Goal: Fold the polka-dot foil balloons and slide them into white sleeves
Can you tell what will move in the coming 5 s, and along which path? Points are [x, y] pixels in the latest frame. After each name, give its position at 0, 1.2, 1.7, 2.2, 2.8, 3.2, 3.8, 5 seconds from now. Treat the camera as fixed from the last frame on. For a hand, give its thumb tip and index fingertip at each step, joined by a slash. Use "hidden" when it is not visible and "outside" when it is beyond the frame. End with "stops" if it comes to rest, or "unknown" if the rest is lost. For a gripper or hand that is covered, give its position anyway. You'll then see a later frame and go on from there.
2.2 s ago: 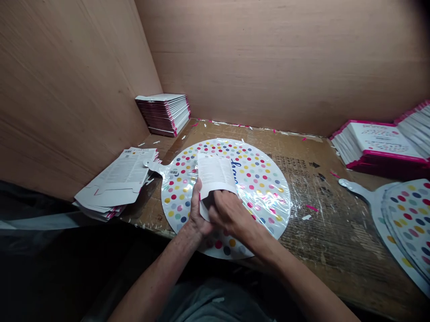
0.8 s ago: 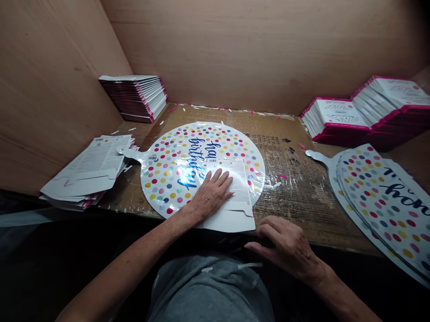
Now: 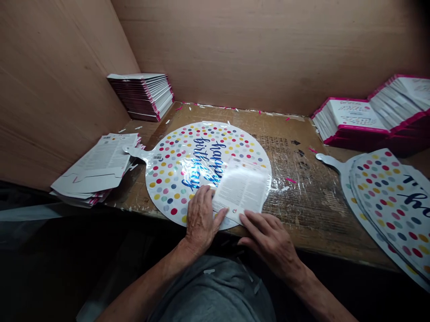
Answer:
white paper sleeve: [239, 194] [153, 103] [137, 76] stops
polka-dot foil balloon: [205, 168] [205, 168] [205, 168] [207, 167] [208, 164] [211, 167] [218, 172] hidden
left hand: [224, 208]/[218, 196] [127, 101]/[127, 107] [179, 176]/[170, 160] [171, 185]/[174, 181] [156, 166]/[165, 163] [160, 166]/[158, 168] [197, 304]/[202, 283] unknown

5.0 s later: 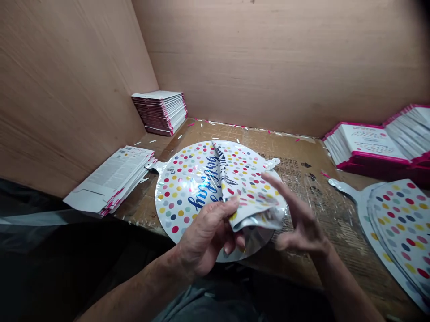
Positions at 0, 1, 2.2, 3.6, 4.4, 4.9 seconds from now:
polka-dot foil balloon: hidden [235, 157] [266, 160] [183, 190] [180, 190] [188, 177]
right hand: [265, 208]/[264, 173] [267, 162]/[266, 165] [289, 180]/[284, 181] [201, 186]/[211, 195] [207, 205]/[198, 204] [202, 170]/[209, 169]

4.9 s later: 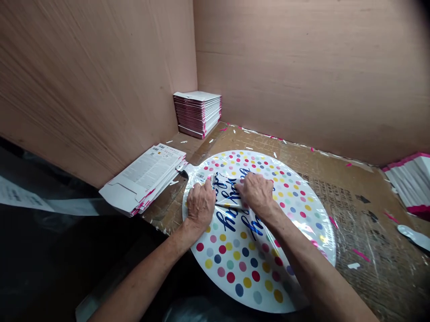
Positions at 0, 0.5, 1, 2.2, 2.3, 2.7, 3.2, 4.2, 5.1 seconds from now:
polka-dot foil balloon: [230, 191] [250, 214] [258, 227] [255, 253] [256, 254] [245, 231] [252, 221] hidden hidden
white paper sleeve: [142, 177] [142, 174] [195, 180] [225, 198] [226, 199] [233, 185] [237, 179] [260, 206] [285, 255]
left hand: [211, 189]/[208, 181] [161, 184]/[153, 180] [216, 185]/[201, 188] unknown
right hand: [236, 181]/[243, 180] [246, 200]/[246, 194] [259, 205]/[265, 212] [249, 224]/[252, 228] [249, 225]/[251, 228] [250, 209]/[255, 206] [258, 195]/[258, 200] unknown

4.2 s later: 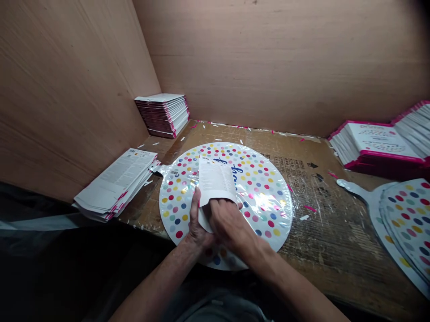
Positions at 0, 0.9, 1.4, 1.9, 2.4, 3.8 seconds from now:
white paper sleeve: [217, 185] [243, 219] [248, 221] [248, 221] [249, 224] [227, 183]
left hand: [197, 189]/[222, 184] [246, 216]/[250, 207] [251, 218]/[254, 207] [253, 224]/[258, 215] [250, 288]/[246, 257] unknown

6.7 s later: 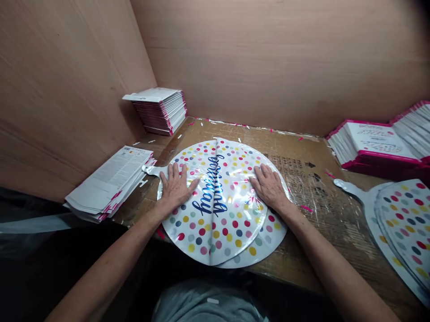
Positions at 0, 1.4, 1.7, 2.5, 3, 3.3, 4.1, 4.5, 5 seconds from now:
polka-dot foil balloon: [239, 201] [239, 182] [242, 156] [241, 156] [239, 154] [263, 168] [208, 173] [201, 172] [194, 184]
left hand: [196, 174]/[184, 162] [220, 185]/[224, 180] unknown
right hand: [250, 175]/[252, 166] [263, 206]/[244, 199] [256, 150]/[256, 158] [272, 162]/[274, 173] [256, 171]/[251, 169] [263, 196]/[257, 197] [216, 169]/[221, 178] [201, 175]/[204, 167] [211, 191]/[203, 191]

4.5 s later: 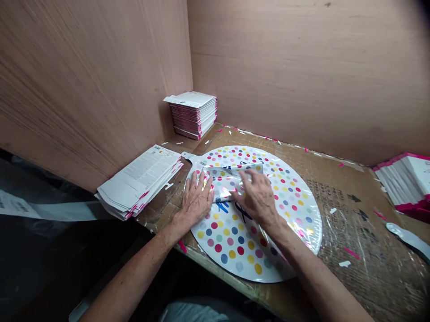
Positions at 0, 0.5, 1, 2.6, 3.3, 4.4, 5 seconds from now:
polka-dot foil balloon: [230, 183] [221, 196] [227, 178] [239, 234] [212, 227] [235, 216] [239, 211]
white paper sleeve: [139, 177] [139, 177] [139, 177] [194, 186] [195, 176] [217, 175] [232, 165]
left hand: [212, 191]/[213, 178] [201, 193]/[217, 188] [214, 175]/[206, 179] [199, 198]/[198, 190] [192, 197]/[195, 192] [219, 199]/[218, 204] [231, 194]/[224, 189]
right hand: [230, 187]/[234, 179] [243, 209]/[232, 206] [243, 172]/[242, 176] [238, 210]/[242, 218] [210, 206]/[216, 209] [240, 193]/[244, 195] [248, 196]/[251, 184]

